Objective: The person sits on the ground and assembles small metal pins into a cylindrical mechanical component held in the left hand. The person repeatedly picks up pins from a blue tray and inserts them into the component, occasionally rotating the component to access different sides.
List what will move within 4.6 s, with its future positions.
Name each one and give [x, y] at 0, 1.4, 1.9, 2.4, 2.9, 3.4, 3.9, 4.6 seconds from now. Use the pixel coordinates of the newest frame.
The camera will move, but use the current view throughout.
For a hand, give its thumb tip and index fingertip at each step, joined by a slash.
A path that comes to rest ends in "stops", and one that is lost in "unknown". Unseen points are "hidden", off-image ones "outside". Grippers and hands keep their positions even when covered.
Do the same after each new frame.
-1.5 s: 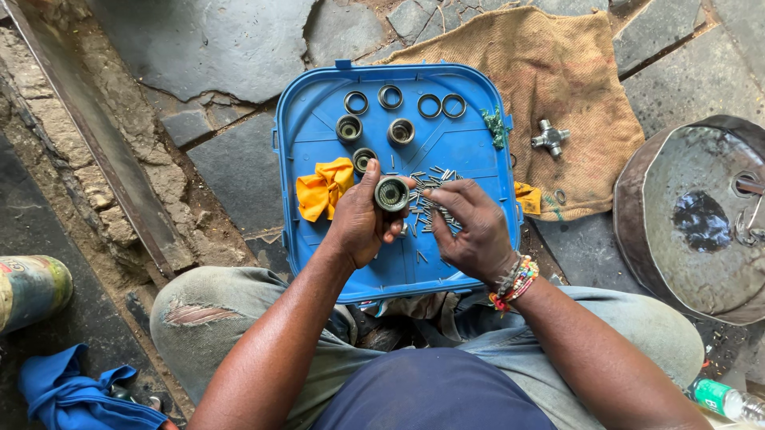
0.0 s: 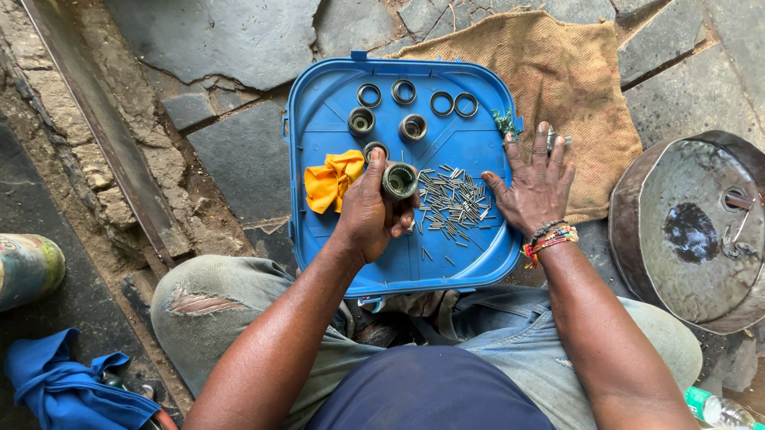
cylindrical metal joint component with bearing cup: [400, 182] [398, 185] [410, 197] [423, 210] [417, 208] [409, 196] [400, 186] [403, 190]
left hand: [372, 150]/[410, 176] [372, 153]/[406, 179] [395, 164]/[419, 189] [427, 185]/[423, 206] [416, 178]/[422, 201] [398, 165]/[412, 191] [387, 155]/[401, 185] [389, 158]/[404, 186]
right hand: [482, 176]/[508, 137] [476, 171]/[473, 162] [437, 204]/[435, 204] [433, 209]/[446, 221] [430, 215]/[432, 221] [445, 195]/[436, 197] [477, 175]/[503, 136] [435, 196]/[440, 162]

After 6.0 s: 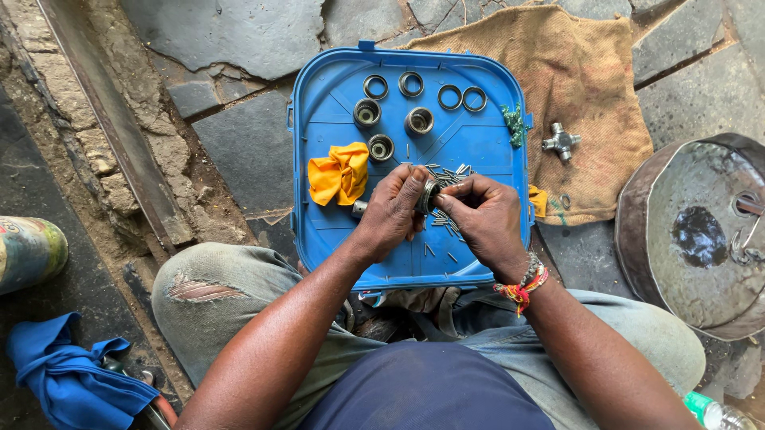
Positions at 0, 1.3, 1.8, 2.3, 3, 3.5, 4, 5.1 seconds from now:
cylindrical metal joint component with bearing cup: [426, 197] [429, 204] [428, 209] [424, 203] [423, 199] [414, 186] stops
left hand: [420, 171]/[430, 186] [423, 179]/[432, 195] [431, 185]/[431, 205] [403, 164]/[433, 201] [400, 161]/[435, 197] [388, 149]/[422, 181] [386, 147]/[420, 179] [390, 152]/[423, 184]
right hand: [439, 197]/[443, 196] [441, 206]/[444, 208] [435, 207]/[446, 212] [449, 210]/[439, 212] [473, 192]/[462, 193] [498, 174]/[518, 138] [469, 193]/[475, 155] [484, 174]/[475, 169]

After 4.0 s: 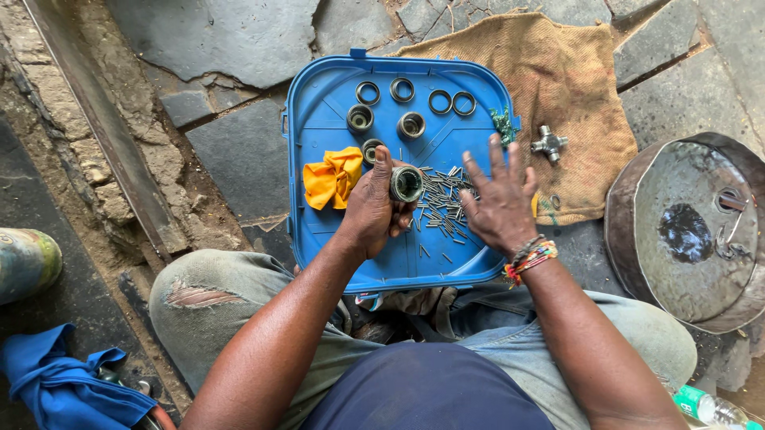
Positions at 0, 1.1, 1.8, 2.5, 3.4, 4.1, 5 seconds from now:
cylindrical metal joint component with bearing cup: [405, 184] [408, 188] [421, 204] [419, 202] [424, 212] [412, 197] [397, 181]
left hand: [378, 149]/[414, 180] [383, 154]/[417, 184] [416, 178]/[427, 193] [407, 172]/[425, 192] [427, 189]/[430, 205] [396, 163]/[423, 189] [368, 147]/[403, 173]
right hand: [463, 193]/[467, 155] [477, 173]/[467, 168] [433, 213]/[436, 220] [433, 212]/[432, 221] [429, 215]/[444, 228] [447, 209]/[441, 198] [509, 164]/[534, 126]

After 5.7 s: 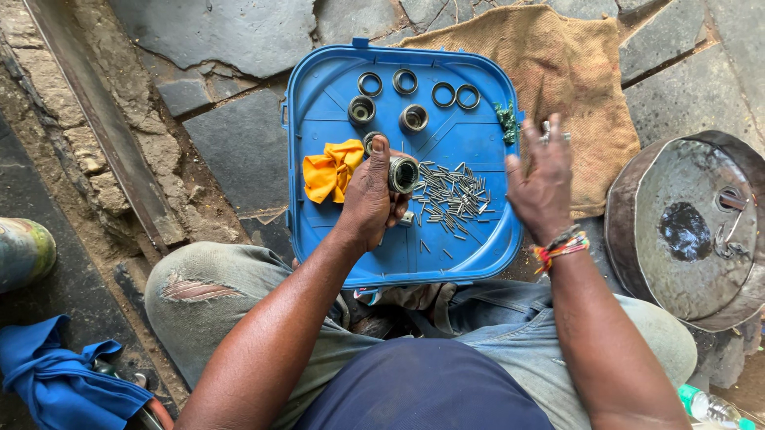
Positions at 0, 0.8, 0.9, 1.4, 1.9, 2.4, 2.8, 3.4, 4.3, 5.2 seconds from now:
cylindrical metal joint component with bearing cup: [403, 174] [403, 177] [402, 178] [415, 192] [423, 202] [421, 205] [421, 206] [416, 192] [420, 208] [420, 197]
left hand: [376, 140]/[409, 168] [378, 142]/[410, 172] [377, 144]/[410, 173] [403, 160]/[424, 184] [425, 178]/[427, 191] [417, 175]/[427, 196] [419, 178]/[426, 198] [400, 159]/[426, 181] [412, 171]/[428, 206] [408, 162]/[431, 191]
right hand: [506, 157]/[527, 119] [469, 174]/[479, 144] [488, 167]/[488, 148] [449, 196]/[442, 194] [431, 209]/[435, 219] [427, 212]/[430, 225] [425, 215]/[429, 228] [479, 184]/[469, 165] [427, 234]/[427, 219] [472, 187]/[476, 165]

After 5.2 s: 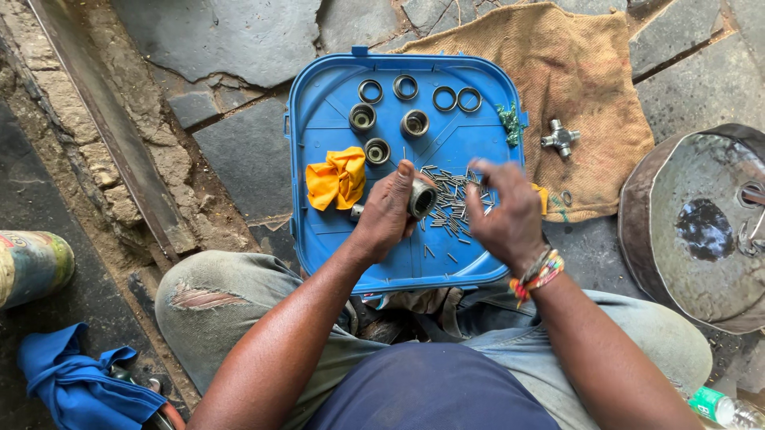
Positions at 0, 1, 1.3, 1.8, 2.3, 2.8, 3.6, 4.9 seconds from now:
cylindrical metal joint component with bearing cup: [420, 198] [402, 178] [401, 178] [402, 180] [411, 186] [421, 194] [430, 207] [424, 202]
left hand: [405, 164]/[431, 192] [371, 146]/[408, 172] [371, 146]/[408, 172] [371, 148]/[407, 173] [387, 156]/[419, 179] [409, 169]/[427, 181] [428, 184]/[434, 195] [416, 175]/[431, 191]
right hand: [472, 187]/[475, 165] [472, 187]/[490, 143] [459, 202]/[471, 161] [472, 180]/[481, 147] [477, 178]/[469, 176] [438, 203]/[438, 197] [432, 204]/[440, 213] [431, 210]/[438, 216]

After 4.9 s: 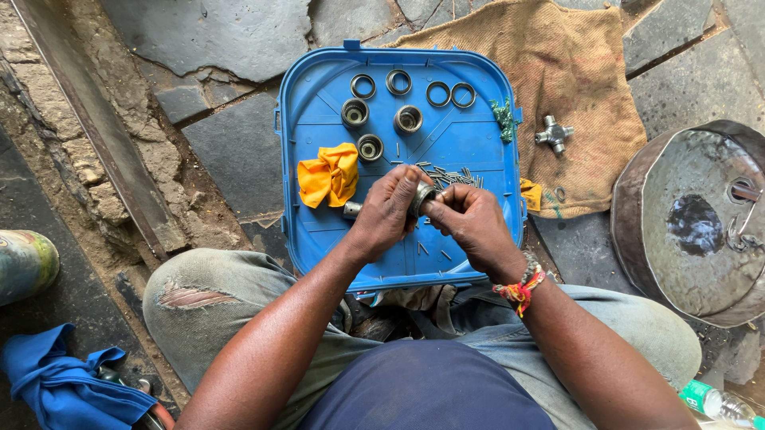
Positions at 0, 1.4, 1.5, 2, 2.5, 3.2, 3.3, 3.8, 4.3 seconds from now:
cylindrical metal joint component with bearing cup: [421, 199] [424, 203] [424, 207] [422, 208] [419, 204] [403, 188] [400, 184] [408, 191] [406, 189]
left hand: [413, 172]/[428, 187] [421, 177]/[432, 193] [425, 182]/[432, 196] [419, 176]/[430, 196] [410, 168]/[427, 192] [376, 152]/[411, 177] [372, 149]/[410, 176] [377, 146]/[420, 183] [373, 147]/[419, 183]
right hand: [428, 207]/[434, 213] [429, 210]/[441, 223] [428, 211]/[446, 224] [431, 209]/[438, 223] [433, 214]/[431, 220] [505, 160]/[509, 140] [511, 160]/[536, 123] [491, 157]/[514, 120] [529, 154]/[521, 141]

